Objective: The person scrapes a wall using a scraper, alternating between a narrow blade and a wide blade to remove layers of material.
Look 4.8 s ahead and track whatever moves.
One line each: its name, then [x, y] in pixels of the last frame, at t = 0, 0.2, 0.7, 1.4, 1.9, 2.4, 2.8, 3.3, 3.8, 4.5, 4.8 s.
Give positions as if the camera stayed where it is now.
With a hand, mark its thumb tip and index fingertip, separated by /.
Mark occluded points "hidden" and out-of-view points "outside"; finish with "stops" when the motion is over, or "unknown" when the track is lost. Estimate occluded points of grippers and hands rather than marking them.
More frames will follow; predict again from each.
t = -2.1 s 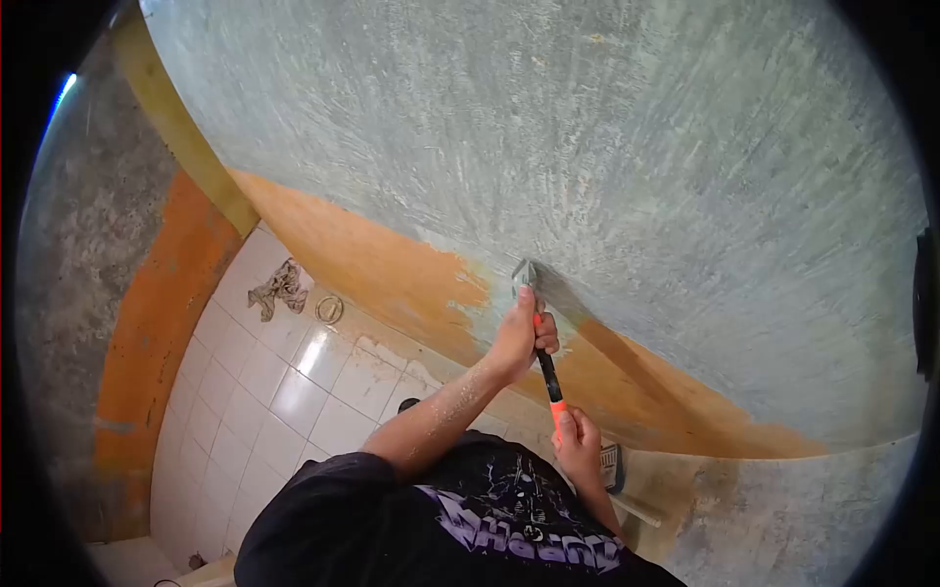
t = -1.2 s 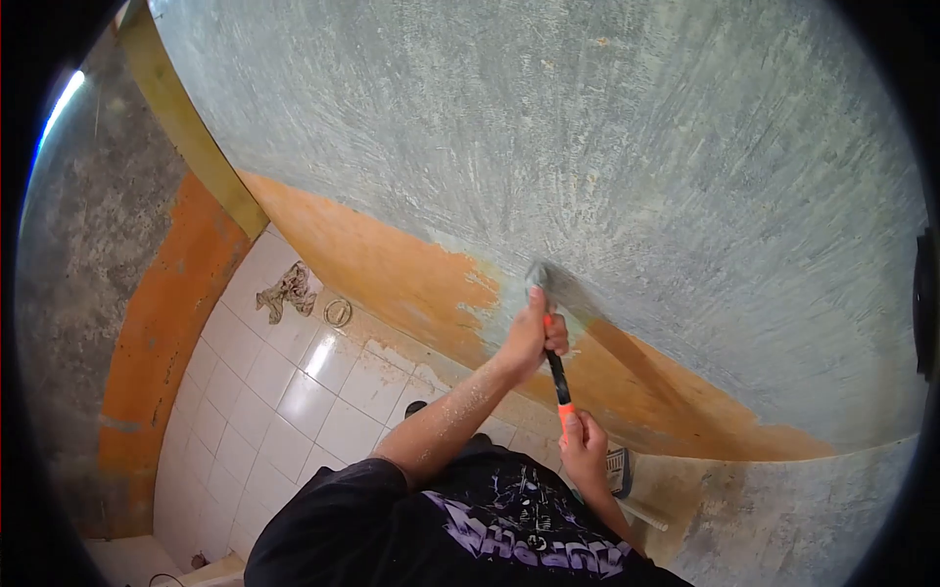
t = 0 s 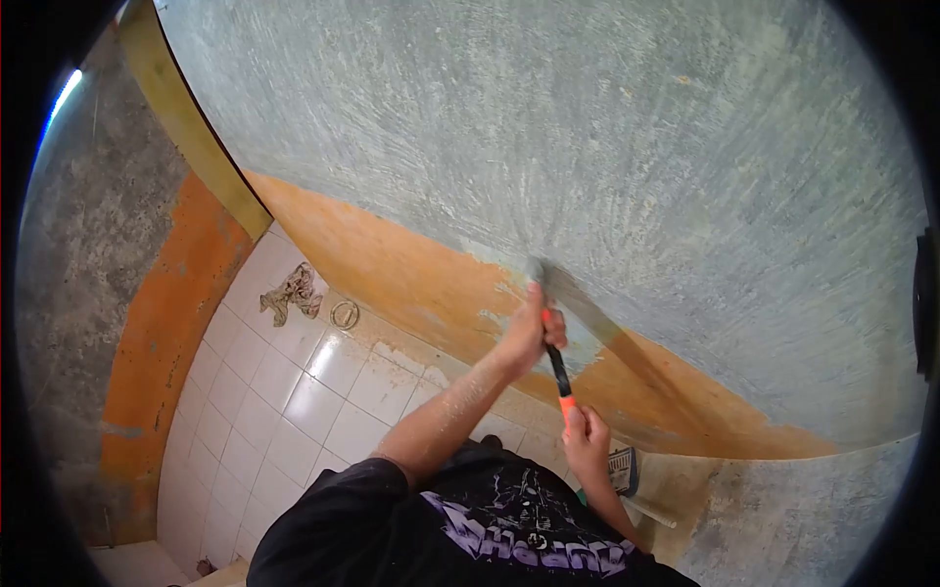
long scraper with black and orange handle: [555, 358] [551, 357] [521, 336] [498, 324] [507, 334] [484, 329] [543, 361] [557, 366] [554, 367] [550, 361] [545, 356]
left hand: [531, 281]/[551, 308] [525, 280]/[545, 307] [487, 259]/[514, 285] [465, 248]/[491, 276] [478, 255]/[501, 285] [463, 253]/[481, 280] [533, 282]/[545, 315] [545, 287]/[556, 320] [542, 287]/[556, 319] [531, 281]/[549, 314] [526, 278]/[545, 308]
right hand: [572, 409]/[565, 417] [567, 409]/[561, 412] [542, 387]/[536, 393] [520, 378]/[518, 383] [526, 387]/[523, 394] [501, 381]/[501, 387] [550, 416]/[543, 413] [567, 412]/[551, 415] [565, 414]/[551, 418] [559, 409]/[546, 415] [557, 405]/[547, 407]

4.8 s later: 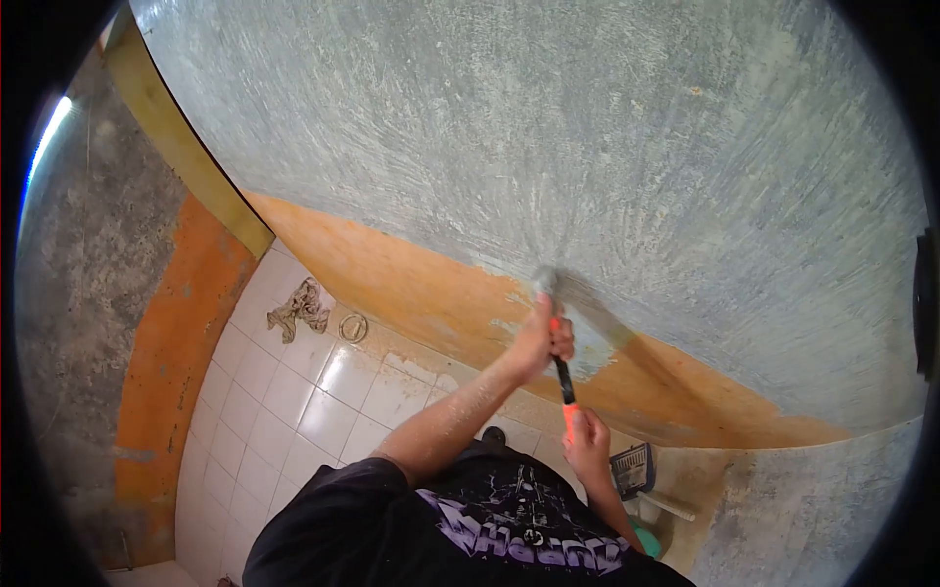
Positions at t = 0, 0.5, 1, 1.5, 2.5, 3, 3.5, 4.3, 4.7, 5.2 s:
long scraper with black and orange handle: [561, 365] [567, 371] [561, 368] [559, 366] [559, 365] [572, 374] [569, 368] [554, 366] [541, 358] [553, 368]

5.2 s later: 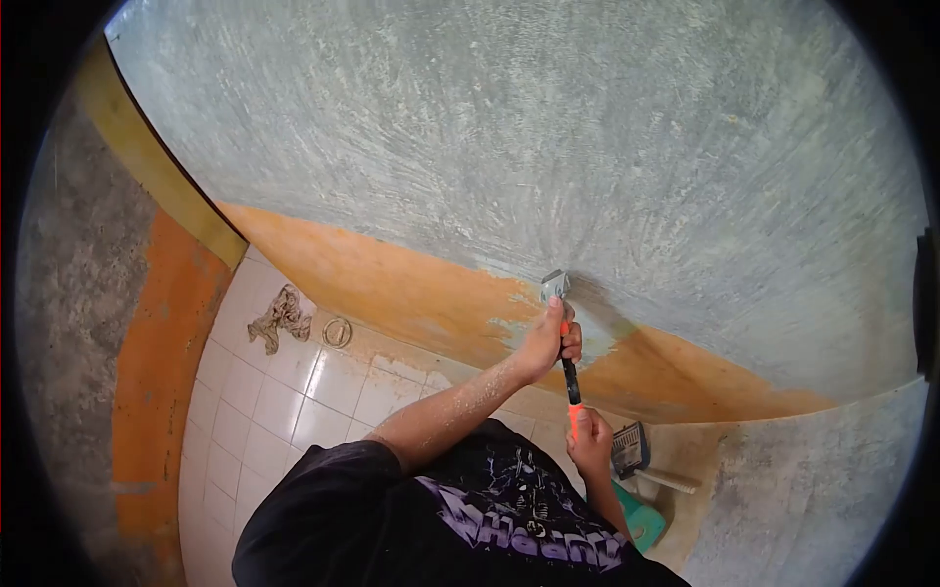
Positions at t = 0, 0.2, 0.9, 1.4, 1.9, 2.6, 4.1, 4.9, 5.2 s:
long scraper with black and orange handle: [568, 367] [562, 364] [563, 365] [543, 357] [555, 356] [532, 346] [543, 356] [530, 353] [517, 347]
left hand: [544, 292]/[561, 320] [544, 291]/[561, 321] [544, 290]/[561, 319] [521, 280]/[541, 310] [529, 278]/[545, 312] [497, 268]/[528, 293] [513, 276]/[532, 316] [511, 274]/[526, 307] [485, 268]/[511, 298]
right hand: [578, 409]/[568, 417] [576, 408]/[565, 416] [578, 409]/[567, 417] [560, 401]/[551, 414] [574, 403]/[566, 414] [558, 394]/[552, 404] [561, 406]/[554, 418] [552, 401]/[546, 417] [539, 393]/[535, 407]

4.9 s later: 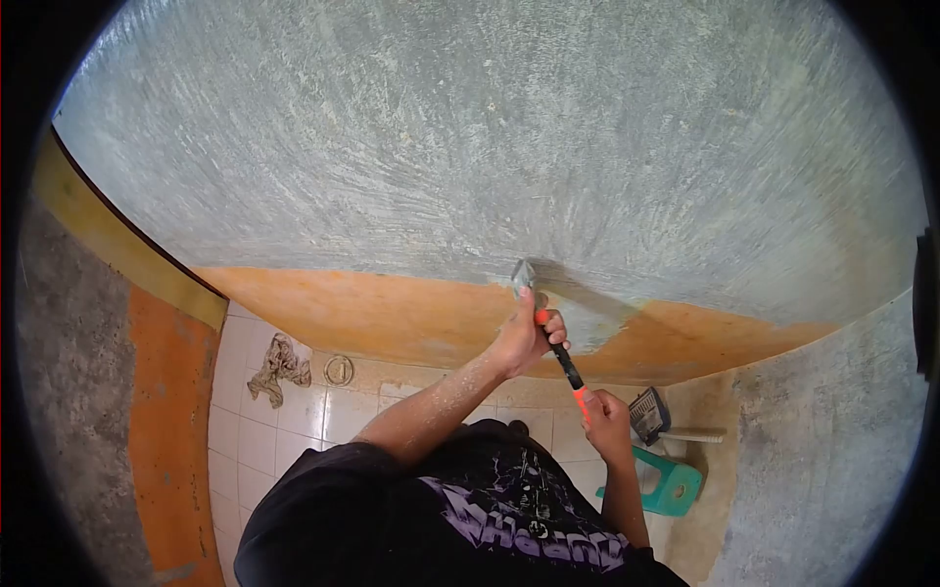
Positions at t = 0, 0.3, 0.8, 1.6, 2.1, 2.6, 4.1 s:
long scraper with black and orange handle: [561, 354] [548, 351] [533, 349] [540, 346] [524, 347] [588, 363] [694, 437]
left hand: [528, 283]/[548, 311] [502, 282]/[532, 306] [485, 279]/[517, 301] [495, 280]/[522, 316] [477, 282]/[508, 303] [566, 291]/[584, 316] [698, 393]/[700, 415]
right hand: [590, 393]/[587, 409] [576, 388]/[574, 403] [564, 389]/[562, 401] [571, 387]/[570, 402] [554, 386]/[553, 397] [606, 405]/[598, 419] [687, 471]/[687, 463]

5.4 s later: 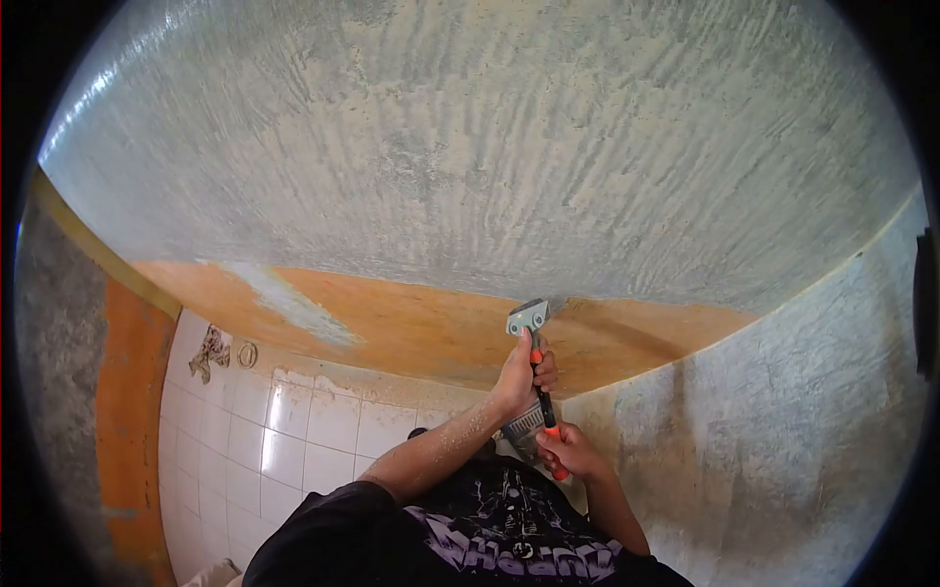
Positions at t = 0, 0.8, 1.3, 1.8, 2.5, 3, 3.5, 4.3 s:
long scraper with black and orange handle: [543, 395] [573, 383] [571, 382] [582, 374] [578, 379] [558, 375] [553, 367] [562, 376]
left hand: [521, 327]/[544, 350] [548, 324]/[566, 344] [545, 322]/[563, 343] [549, 317]/[571, 335] [542, 318]/[565, 339] [523, 313]/[546, 335] [511, 307]/[538, 328] [524, 311]/[552, 336]
right hand: [540, 434]/[545, 444] [587, 404]/[581, 421] [584, 400]/[582, 419] [600, 396]/[600, 413] [588, 400]/[590, 412] [575, 395]/[578, 410] [582, 395]/[583, 411] [583, 407]/[584, 420]

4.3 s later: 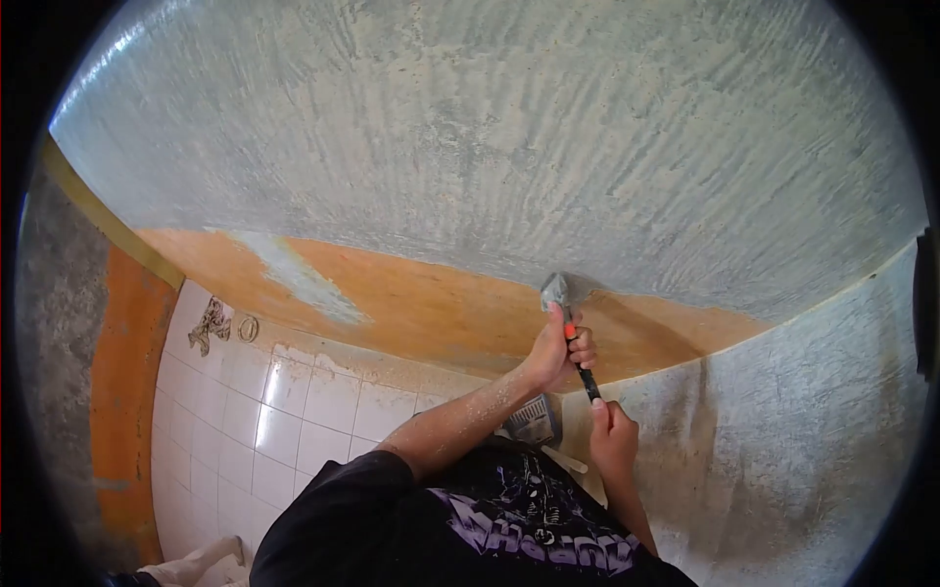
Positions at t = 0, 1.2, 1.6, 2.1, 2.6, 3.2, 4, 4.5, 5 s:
long scraper with black and orange handle: [582, 368] [575, 369] [573, 369] [584, 376] [569, 370] [557, 364] [553, 360] [566, 370] [551, 366]
left hand: [549, 299]/[575, 328] [541, 300]/[567, 325] [538, 298]/[564, 323] [557, 299]/[582, 327] [533, 296]/[564, 324] [520, 293]/[549, 319] [507, 288]/[540, 312] [531, 295]/[560, 322] [515, 291]/[545, 318]
right hand: [600, 402]/[599, 415] [591, 397]/[592, 413] [586, 399]/[588, 415] [600, 419]/[586, 422] [590, 413]/[581, 410] [578, 407]/[570, 405] [580, 404]/[574, 406] [587, 414]/[577, 414] [575, 408]/[568, 411]

